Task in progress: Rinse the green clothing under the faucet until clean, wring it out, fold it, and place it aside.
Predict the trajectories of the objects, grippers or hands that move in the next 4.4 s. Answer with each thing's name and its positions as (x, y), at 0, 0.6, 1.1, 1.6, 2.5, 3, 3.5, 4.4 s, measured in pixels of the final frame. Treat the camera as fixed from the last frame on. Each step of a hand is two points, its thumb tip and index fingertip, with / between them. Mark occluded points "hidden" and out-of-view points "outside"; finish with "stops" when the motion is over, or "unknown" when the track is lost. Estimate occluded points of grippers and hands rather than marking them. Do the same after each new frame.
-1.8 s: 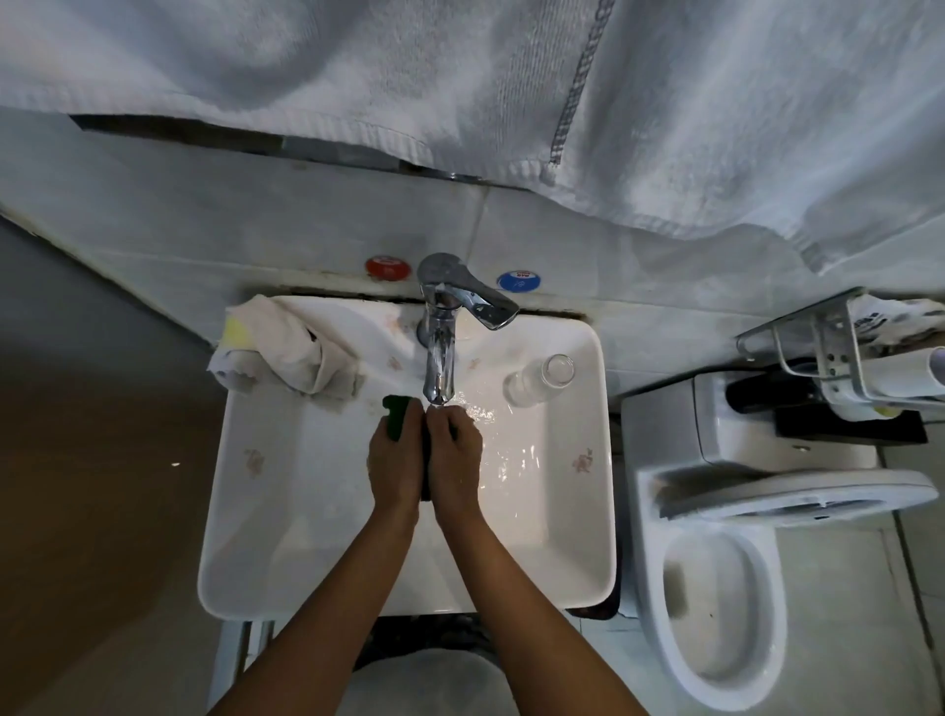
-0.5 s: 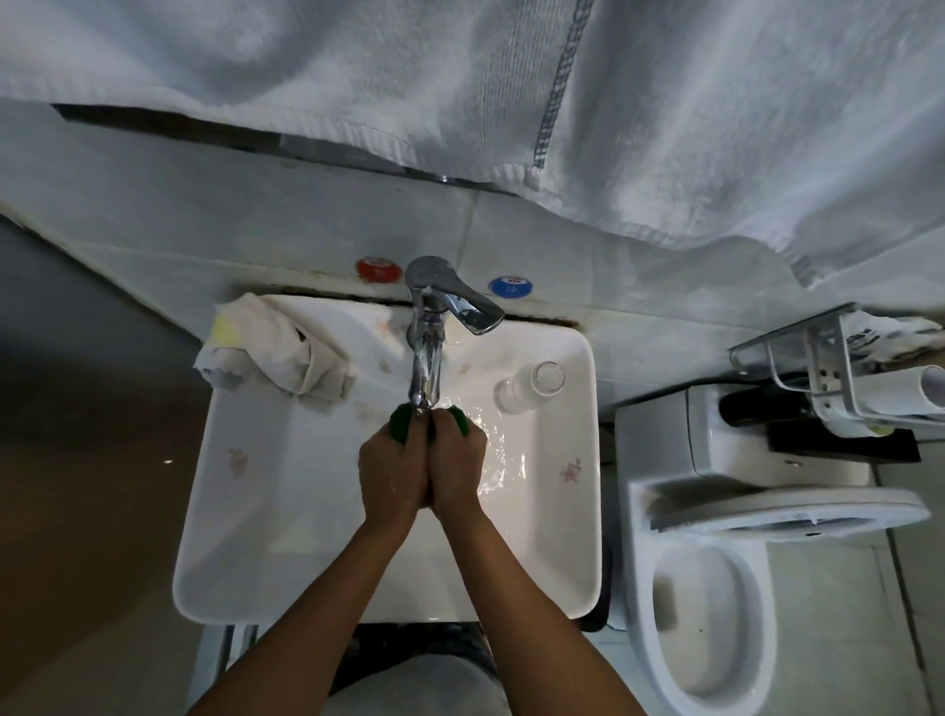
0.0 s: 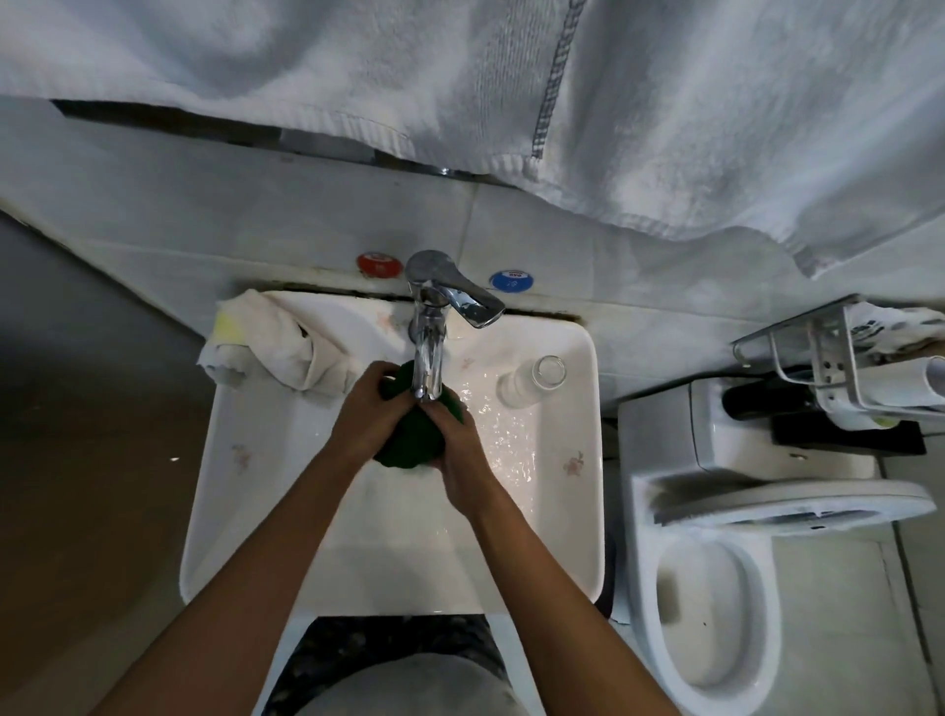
green cloth: (415, 425) (426, 418) (424, 421) (428, 434) (440, 427) (430, 414) (420, 423) (429, 428)
left hand: (422, 382)/(407, 377) (424, 389)/(418, 409) (424, 401)/(410, 399) (420, 412)/(395, 376) (430, 405)/(421, 388) (419, 410)/(375, 381) (396, 388)/(404, 390) (419, 394)/(422, 406)
right hand: (416, 397)/(411, 384) (423, 395)/(417, 409) (433, 394)/(431, 387) (439, 430)/(442, 396) (431, 405)/(432, 400) (429, 394)/(429, 387) (421, 417)/(412, 378) (430, 402)/(427, 401)

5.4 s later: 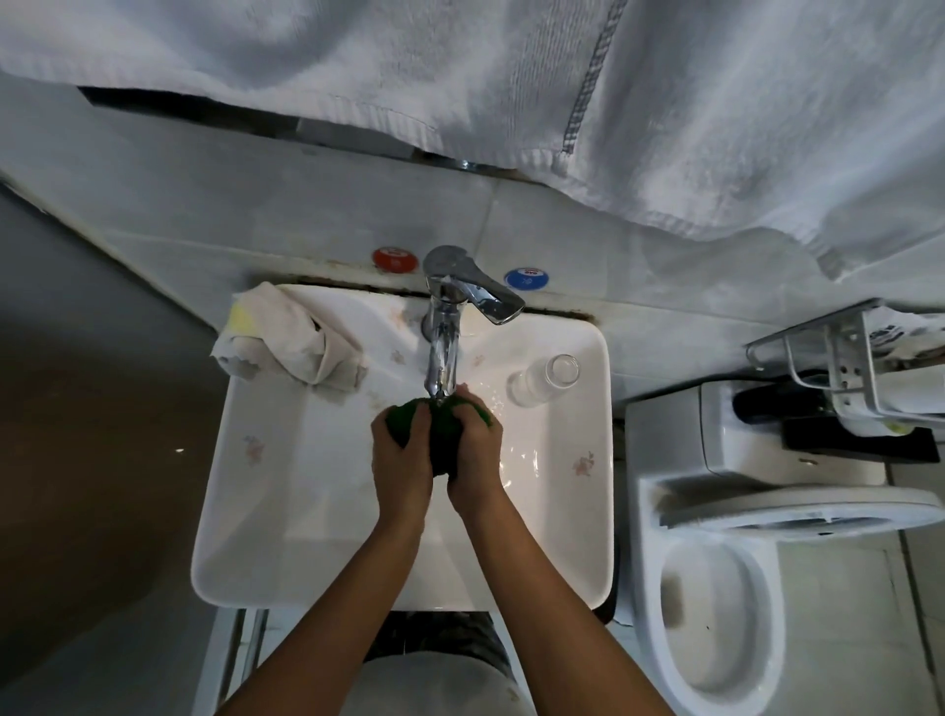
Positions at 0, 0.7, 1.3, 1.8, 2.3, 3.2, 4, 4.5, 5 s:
green cloth: (440, 430) (441, 415) (428, 420) (437, 423) (440, 425) (443, 418) (438, 418) (449, 426) (430, 394)
left hand: (419, 408)/(401, 403) (426, 383)/(430, 401) (416, 438)/(412, 387) (426, 399)/(422, 385) (424, 391)/(441, 422) (433, 400)/(403, 375) (433, 383)/(438, 403) (429, 387)/(441, 398) (398, 336)/(405, 337)
right hand: (443, 410)/(436, 394) (441, 406)/(441, 422) (440, 391)/(424, 393) (448, 397)/(442, 398) (441, 400)/(439, 422) (450, 398)/(454, 387) (433, 398)/(426, 412) (469, 366)/(450, 386) (516, 331)/(467, 351)

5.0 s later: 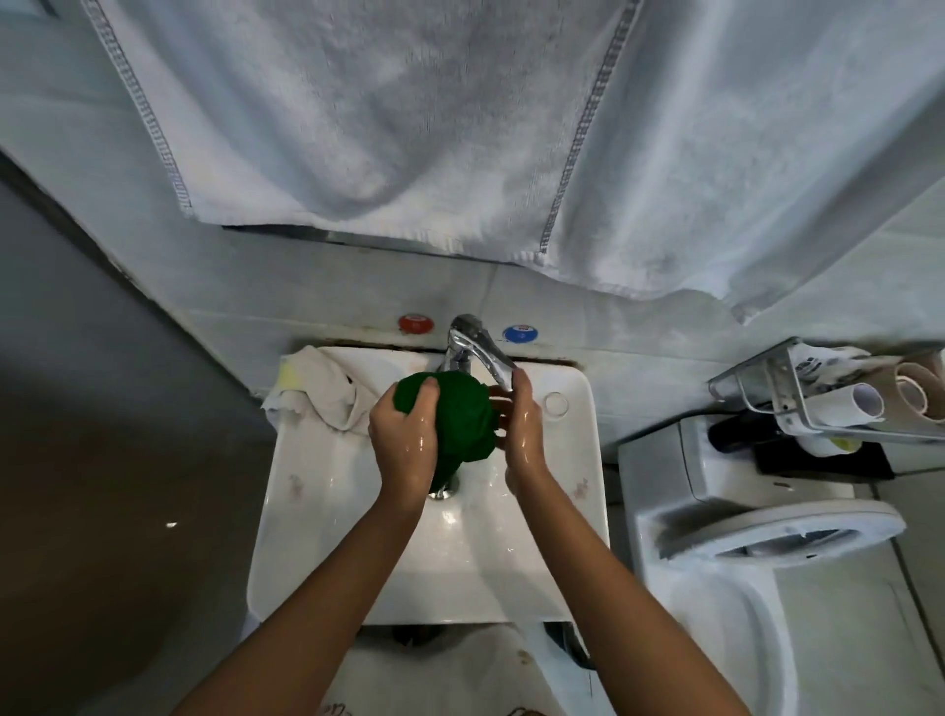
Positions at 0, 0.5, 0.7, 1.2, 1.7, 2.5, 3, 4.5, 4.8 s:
green cloth: (455, 419) (452, 418) (443, 420) (403, 440) (399, 438) (425, 432) (417, 432) (432, 411) (432, 412)
left hand: (431, 377)/(436, 378) (444, 400)/(437, 371) (437, 388)/(431, 385) (389, 429)/(400, 442) (401, 434)/(384, 391) (404, 412)/(416, 431) (420, 435)/(390, 381) (418, 390)/(432, 414) (422, 375)/(428, 408)
right hand: (515, 371)/(479, 389) (457, 391)/(455, 382) (438, 394)/(429, 396) (400, 439)/(399, 450) (404, 377)/(408, 391) (422, 421)/(423, 430) (427, 378)/(395, 407) (434, 402)/(427, 415) (430, 384)/(415, 404)

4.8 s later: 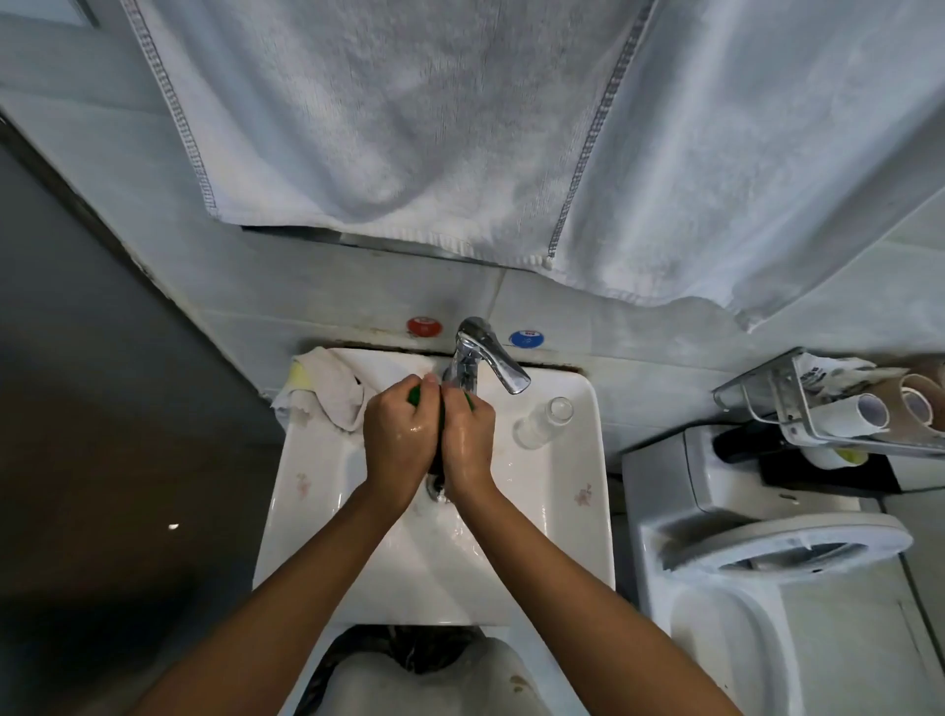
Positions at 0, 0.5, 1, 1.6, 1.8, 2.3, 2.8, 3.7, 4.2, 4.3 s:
green cloth: (440, 412) (446, 384) (418, 226) (431, 311) (429, 320) (460, 305) (514, 311) (504, 328) stops
left hand: (431, 375)/(436, 407) (440, 331)/(435, 356) (327, 18)/(292, 82) (82, 33)/(153, 55) (79, 67)/(140, 83) (169, 114)/(117, 100) (94, 5)/(59, 15) (532, 46)/(566, 40) (524, 44)/(583, 81) (501, 69)/(553, 95)
right hand: (438, 384)/(423, 404) (466, 374)/(455, 358) (660, 138)/(627, 168) (771, 273)/(798, 276) (801, 261)/(814, 267) (825, 194)/(843, 213) outside (539, 88)/(544, 46) (552, 104)/(554, 73) (565, 102)/(551, 77)

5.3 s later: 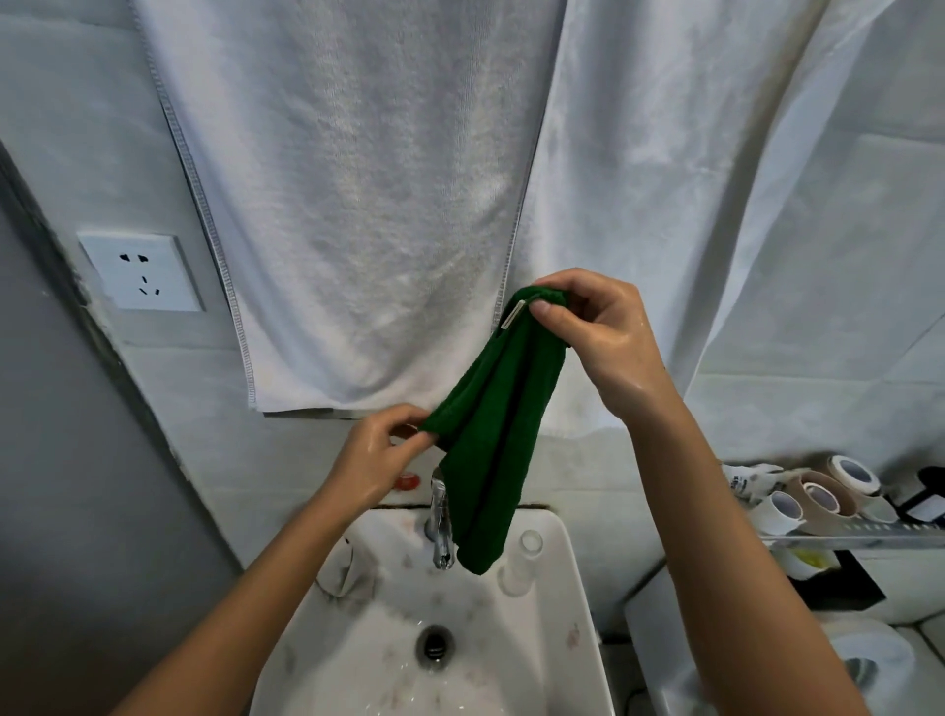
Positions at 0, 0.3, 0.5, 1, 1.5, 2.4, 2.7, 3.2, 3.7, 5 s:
green cloth: (495, 421) (478, 428) (497, 415) (504, 435) (492, 428) (494, 429) (507, 438) (491, 433) (474, 427) (444, 453)
left hand: (428, 427)/(439, 422) (384, 365)/(385, 350) (398, 398)/(433, 376) (413, 421)/(434, 398) (436, 427)/(401, 405) (426, 407)/(409, 390) (410, 375)/(416, 363) (384, 356)/(381, 354) (402, 335)/(411, 304) (455, 398)/(460, 383)
right hand: (533, 303)/(526, 297) (585, 294)/(582, 286) (580, 291)/(578, 287) (570, 299)/(567, 295) (577, 307)/(571, 307) (594, 317)/(591, 318) (593, 317)/(589, 317) (582, 334)/(584, 335) (546, 340)/(538, 326) (465, 427)/(480, 386)

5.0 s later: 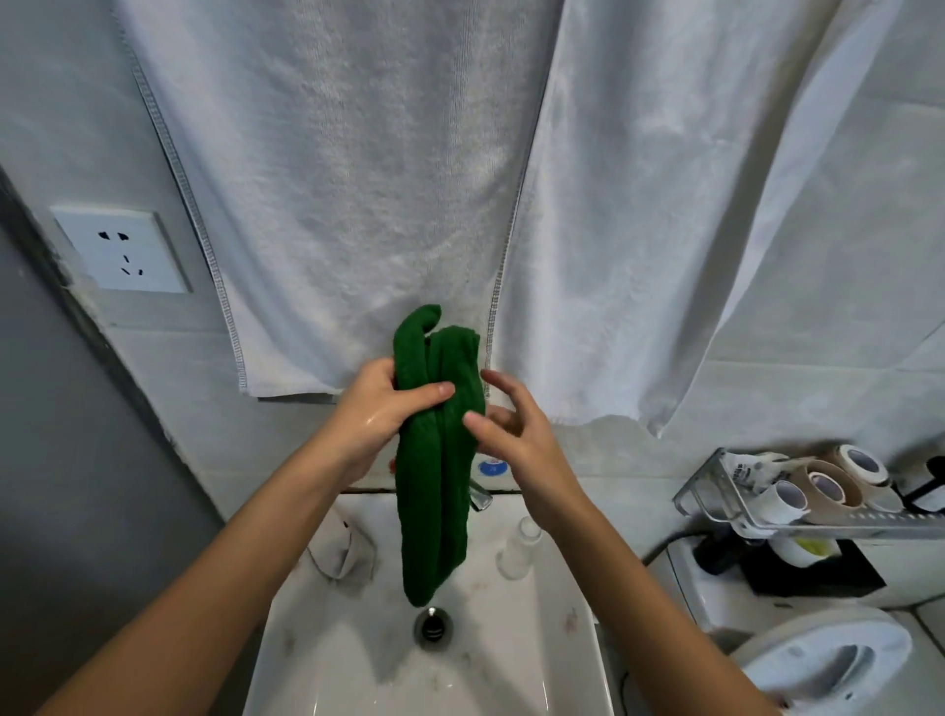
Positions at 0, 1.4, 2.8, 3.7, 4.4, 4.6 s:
green cloth: (439, 443) (437, 453) (442, 433) (456, 469) (494, 510) (497, 525)
left hand: (450, 386)/(456, 370) (337, 382)/(327, 323) (355, 380)/(372, 389) (364, 432)/(381, 392) (422, 476)/(435, 445) (427, 516)/(438, 468)
right hand: (461, 416)/(477, 373) (535, 385)/(524, 370) (531, 379)/(529, 399) (540, 433)/(520, 398) (568, 492)/(569, 467) (568, 539)/(566, 497)

